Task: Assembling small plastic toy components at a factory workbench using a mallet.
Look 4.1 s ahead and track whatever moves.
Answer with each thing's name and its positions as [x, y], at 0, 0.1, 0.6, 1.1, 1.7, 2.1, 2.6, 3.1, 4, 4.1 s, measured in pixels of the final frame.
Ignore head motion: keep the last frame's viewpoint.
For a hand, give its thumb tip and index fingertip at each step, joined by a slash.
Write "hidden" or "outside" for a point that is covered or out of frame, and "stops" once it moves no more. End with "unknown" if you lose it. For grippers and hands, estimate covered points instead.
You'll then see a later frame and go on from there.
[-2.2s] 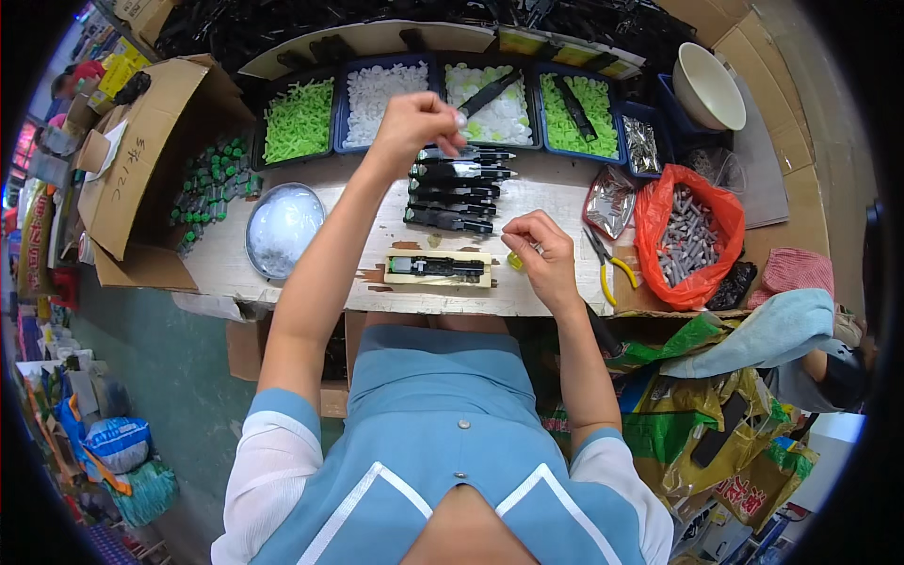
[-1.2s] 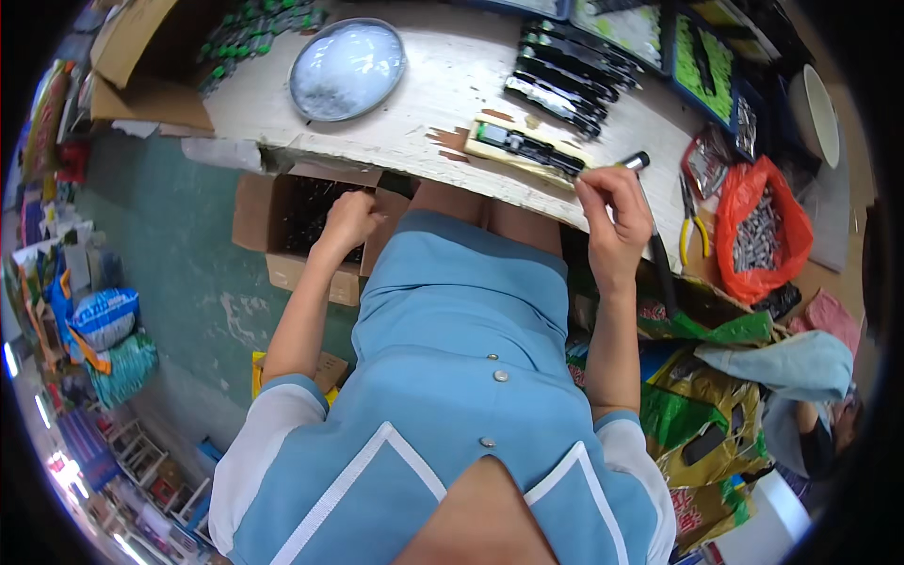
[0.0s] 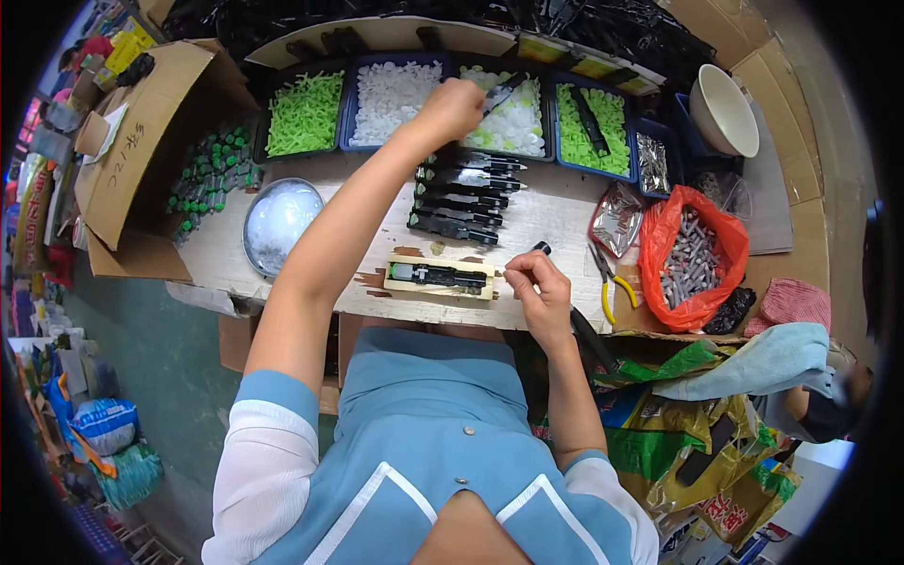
small white plastic disc: hidden [470, 129] [459, 259] [446, 280] hidden hidden hidden hidden hidden hidden
left hand: [474, 109]/[477, 110] [478, 110]/[481, 110] [444, 268]/[450, 260] [436, 281]/[441, 275] [427, 276]/[429, 260] [427, 283]/[432, 259] [477, 253]/[474, 237] [557, 135]/[559, 134] [556, 146]/[558, 146] [557, 146]/[560, 146]
right hand: [510, 271]/[511, 271] [517, 261]/[516, 262] [474, 248]/[470, 248] [443, 260]/[446, 265] [452, 279]/[452, 273] [450, 278]/[443, 271] [595, 243]/[596, 239] [609, 232]/[608, 228] [619, 231]/[615, 223] [619, 230]/[615, 222]

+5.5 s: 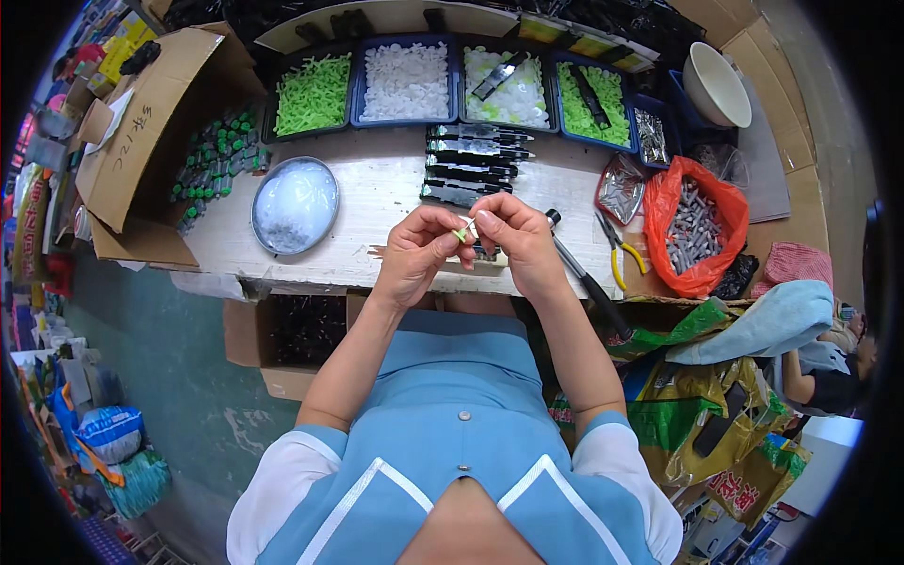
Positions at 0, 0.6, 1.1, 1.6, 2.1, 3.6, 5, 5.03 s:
left hand: [451, 236]/[455, 227] [445, 241]/[448, 234] [438, 238]/[442, 230] [446, 250]/[445, 242] [448, 251]/[448, 243] [310, 92]/[320, 81] [277, 218]/[276, 215] [276, 220]/[275, 215]
right hand: [481, 213]/[473, 213] [463, 230]/[459, 228] [465, 245]/[466, 238] [467, 248]/[467, 246] [473, 246]/[470, 244] [671, 214]/[672, 210] [659, 182]/[664, 171] [648, 183]/[652, 171]

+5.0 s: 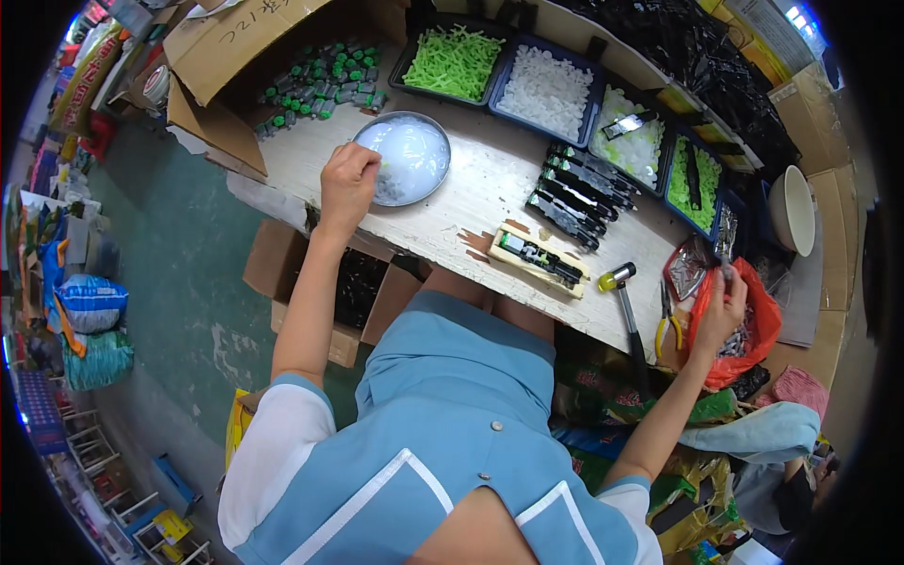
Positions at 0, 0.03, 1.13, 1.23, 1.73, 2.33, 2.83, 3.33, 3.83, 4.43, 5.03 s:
thin green plastic lever: [379, 172] [379, 171] [384, 171] [387, 168] [425, 180] [517, 238] [529, 253] [544, 258] stops
small gray plastic cylinder: [726, 268] [720, 268] [555, 256] [552, 255] [544, 250] [543, 253] [546, 262] [568, 271] stops
left hand: [374, 163]/[376, 159] [373, 164]/[375, 159] [378, 173]/[380, 165] [380, 169]/[382, 161] [415, 188]/[417, 178] [506, 242]/[511, 235] [520, 265]/[531, 250] [535, 265]/[541, 247] [533, 266]/[539, 256] [530, 264]/[532, 262] [532, 267]/[535, 266]
right hand: [722, 276]/[729, 268] [714, 274]/[721, 264] [564, 266]/[565, 254] [562, 265]/[563, 253] [550, 262]/[550, 246] [549, 264]/[549, 244] [561, 275]/[559, 259] [578, 283]/[578, 267] [574, 283]/[571, 271] [581, 289]/[574, 282] [636, 131]/[625, 116]

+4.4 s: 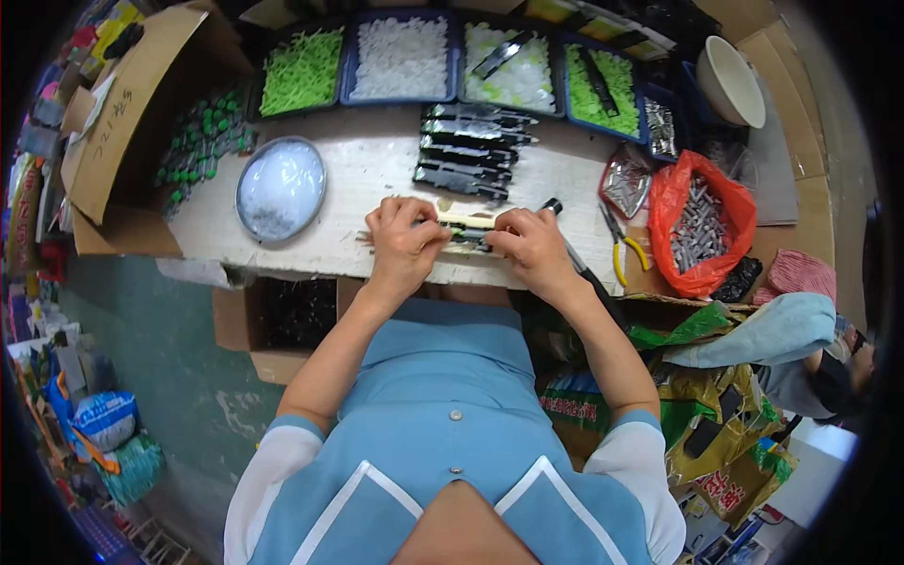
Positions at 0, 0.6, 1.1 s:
black plastic toy cover: [501, 55] [497, 56] [429, 228]
left hand: [442, 240]/[442, 238] [445, 244]/[446, 242] [417, 246]/[406, 201]
right hand: [507, 247]/[495, 243] [516, 58]/[499, 49] [461, 237]/[454, 212]

